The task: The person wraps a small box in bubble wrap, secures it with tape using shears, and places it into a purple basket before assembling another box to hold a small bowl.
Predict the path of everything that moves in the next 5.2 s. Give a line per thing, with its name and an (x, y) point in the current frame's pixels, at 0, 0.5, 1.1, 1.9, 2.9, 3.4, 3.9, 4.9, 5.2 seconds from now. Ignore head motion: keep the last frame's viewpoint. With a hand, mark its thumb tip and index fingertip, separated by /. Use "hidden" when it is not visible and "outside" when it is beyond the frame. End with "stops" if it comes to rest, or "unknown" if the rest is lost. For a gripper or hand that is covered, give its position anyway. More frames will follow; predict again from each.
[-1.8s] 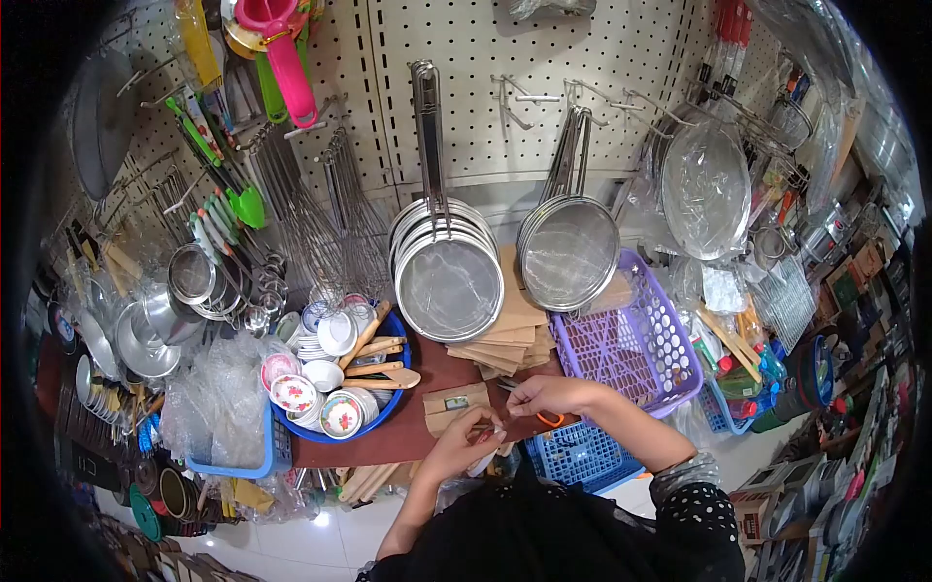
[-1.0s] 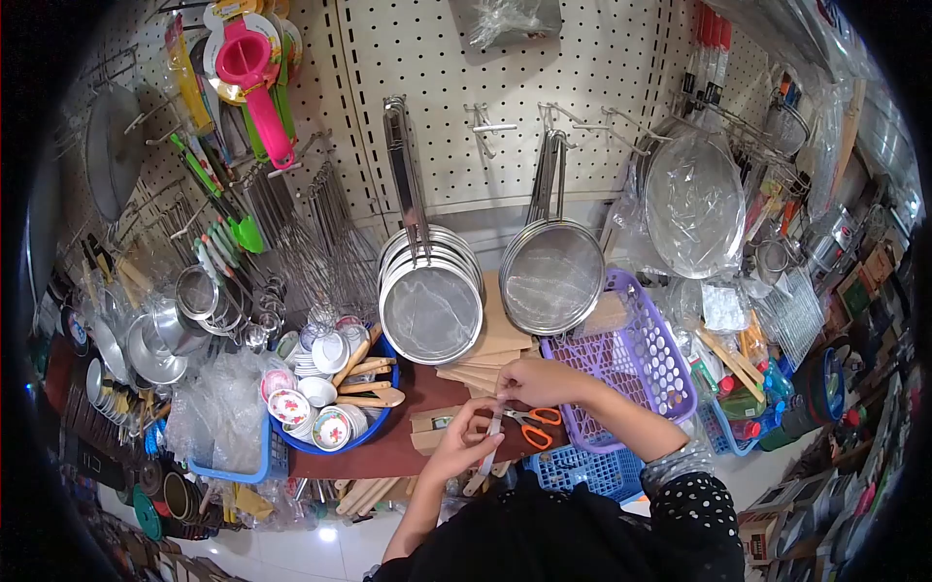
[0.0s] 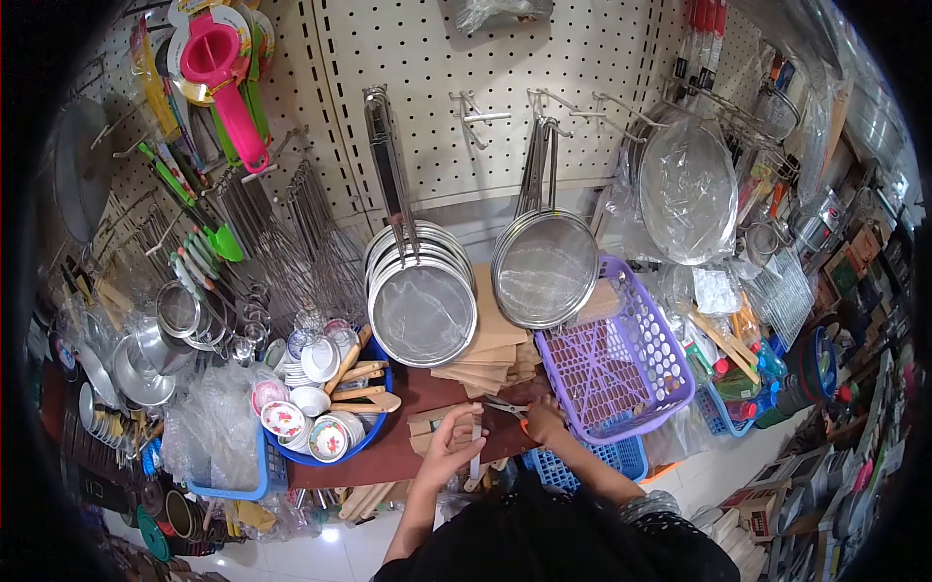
orange-handled shears: (518, 415) (520, 419) (514, 438) (511, 447) (515, 450) (525, 434) (540, 416) stops
roll of clear tape: (469, 434) (445, 433) (435, 430) (438, 439) (443, 440) (449, 428) (511, 411) (495, 411) (495, 411)
left hand: (482, 444)/(475, 408) (461, 442)/(451, 406) (449, 437)/(440, 402) (458, 452)/(461, 416) (464, 454)/(465, 412) (474, 437)/(445, 386) (527, 423)/(517, 380) (475, 426)/(475, 404) (451, 441)/(454, 423)
right hand: (529, 416)/(535, 406) (534, 417)/(541, 402) (512, 457)/(516, 432) (510, 469)/(526, 447) (512, 468)/(525, 449) (511, 445)/(528, 433) (527, 427)/(540, 411) (502, 405)/(497, 404) (469, 417)/(462, 412)

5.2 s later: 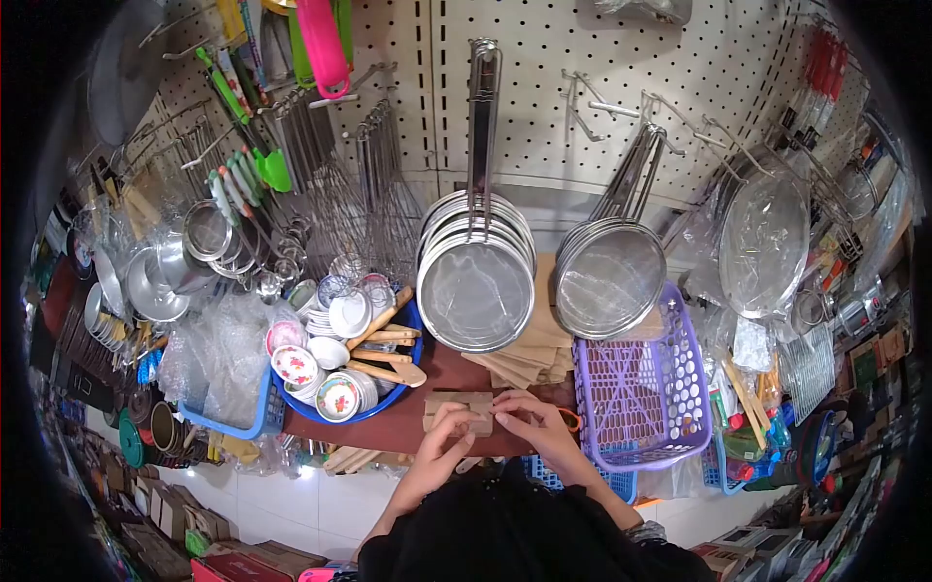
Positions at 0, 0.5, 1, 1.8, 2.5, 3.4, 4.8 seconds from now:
left hand: (474, 438)/(482, 421) (455, 439)/(463, 423) (459, 440)/(463, 420) (444, 426)/(436, 402) (453, 439)/(440, 411) (453, 441)/(454, 420) (455, 443)/(454, 425)
right hand: (499, 419)/(493, 411) (472, 427)/(472, 413) (480, 425)/(484, 417) (483, 394)/(471, 396) (466, 386)/(466, 384) (463, 391)/(464, 406) (458, 411)/(471, 387)

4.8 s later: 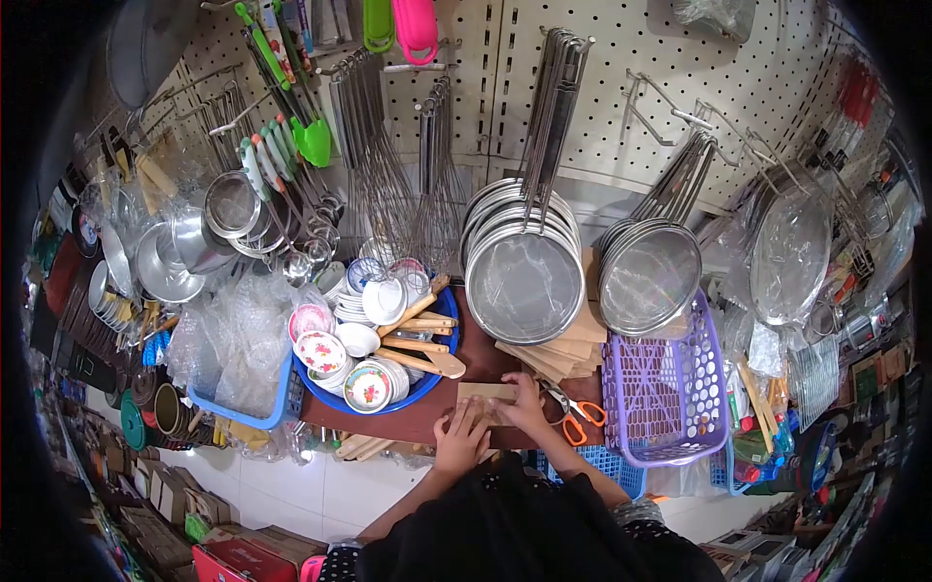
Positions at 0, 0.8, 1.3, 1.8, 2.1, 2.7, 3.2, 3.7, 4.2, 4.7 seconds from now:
small brown cardboard box: (488, 403) (485, 403) (485, 402) (488, 405) (513, 407) (523, 413) (531, 405) stops
left hand: (487, 435)/(486, 418) (486, 434)/(481, 412) (483, 431)/(472, 410) (447, 401)/(456, 402) (479, 407)/(481, 403) (483, 410)/(470, 398) (415, 451)/(412, 435) (252, 430)/(253, 418) (211, 415)/(208, 405) (214, 394)/(206, 371)
right hand: (490, 403)/(504, 379) (483, 408)/(505, 372) (489, 409)/(506, 367) (520, 402)/(517, 400) (546, 401)/(545, 399) (552, 410)/(560, 390) (456, 435)/(446, 429) (273, 418)/(267, 412) (261, 367)/(257, 353) (215, 399)/(215, 393)

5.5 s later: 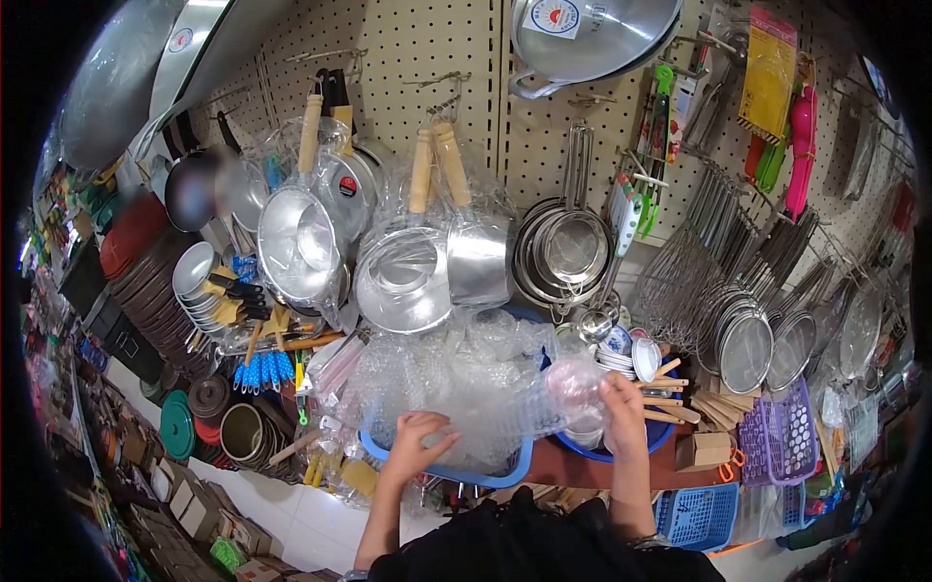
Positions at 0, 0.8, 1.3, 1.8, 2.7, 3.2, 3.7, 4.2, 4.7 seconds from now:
small brown cardboard box: (703, 451) (703, 451) (703, 451) (703, 451) (703, 451) (703, 451) (700, 452) (725, 446) (720, 455)
strip of bubble wrap: (517, 409) (605, 443) (674, 456) (668, 464) (633, 467) (643, 462) (643, 463) (644, 464) (636, 468)
left hand: (455, 439)/(447, 431) (493, 442)/(487, 427) (591, 450)/(585, 425) (662, 484)/(652, 465) (631, 486)/(622, 458) (655, 479)/(648, 458) (684, 479)/(674, 456) (689, 476)/(684, 452) (654, 488)/(652, 463)
right hand: (600, 384)/(594, 386) (709, 416)/(705, 416) (724, 462)/(729, 460) (710, 464)/(713, 463) (639, 481)/(651, 457) (730, 456)/(736, 452) (718, 446)/(717, 451) (743, 445)/(735, 444) (738, 438)/(725, 435)

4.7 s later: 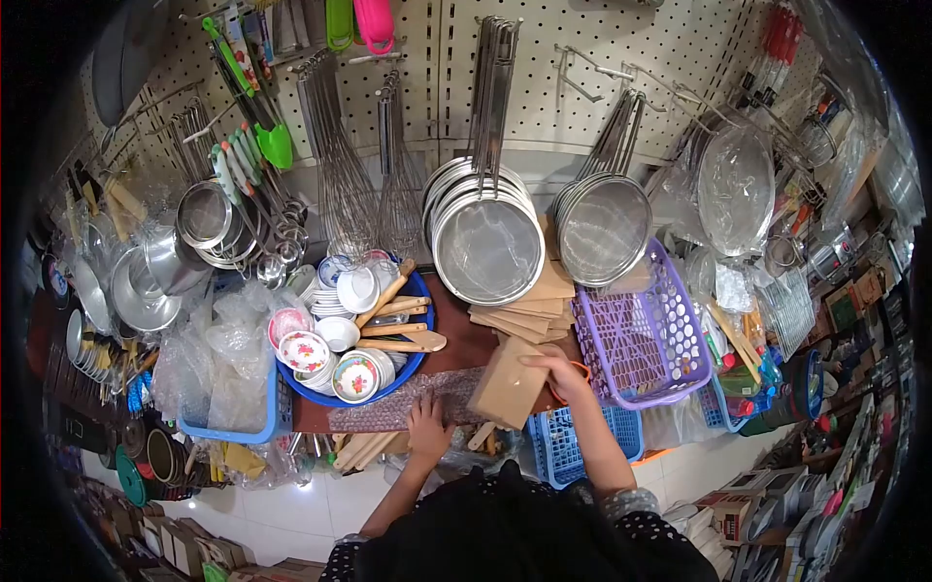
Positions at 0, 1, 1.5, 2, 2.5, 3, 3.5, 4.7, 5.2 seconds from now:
small brown cardboard box: (510, 383) (472, 388) (460, 385) (464, 383) (462, 388) (461, 389) (461, 390) (473, 388) (473, 387)
left hand: (452, 425)/(440, 397) (463, 436)/(445, 388) (475, 427)/(437, 375) (480, 421)/(471, 382) (479, 424)/(470, 386) (478, 424)/(466, 388) (478, 424)/(468, 386) (428, 420)/(403, 410) (403, 428)/(397, 434)
right hand: (526, 360)/(515, 355) (464, 366)/(476, 370) (455, 363)/(453, 354) (518, 392)/(529, 383) (519, 385)/(524, 382) (525, 377)/(524, 380) (479, 383)/(480, 379) (465, 416)/(476, 382) (464, 418)/(481, 380)

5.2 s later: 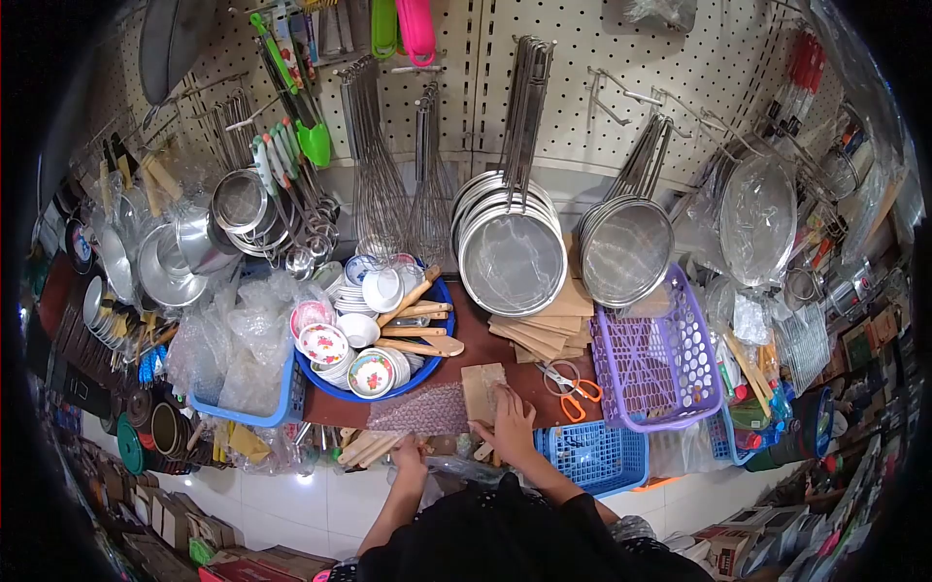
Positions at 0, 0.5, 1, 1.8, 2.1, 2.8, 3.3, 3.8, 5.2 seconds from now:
strip of bubble wrap: (430, 409) (433, 407) (436, 404) (456, 403) (459, 401) (459, 395) (467, 397) (456, 399) (481, 396)
left hand: (411, 430)/(405, 435) (410, 421)/(410, 419) (436, 399)/(449, 393) (467, 413)/(461, 395) (471, 410)/(460, 390) (452, 395)/(467, 387) (459, 390)/(454, 385) (432, 387)/(423, 389) (465, 385)/(468, 380)
right hand: (473, 424)/(494, 389) (473, 425)/(492, 398) (480, 419)/(498, 389) (488, 405)/(497, 385) (482, 410)/(493, 388) (473, 421)/(483, 392) (471, 421)/(476, 395) (468, 419)/(477, 392) (490, 401)/(497, 389)

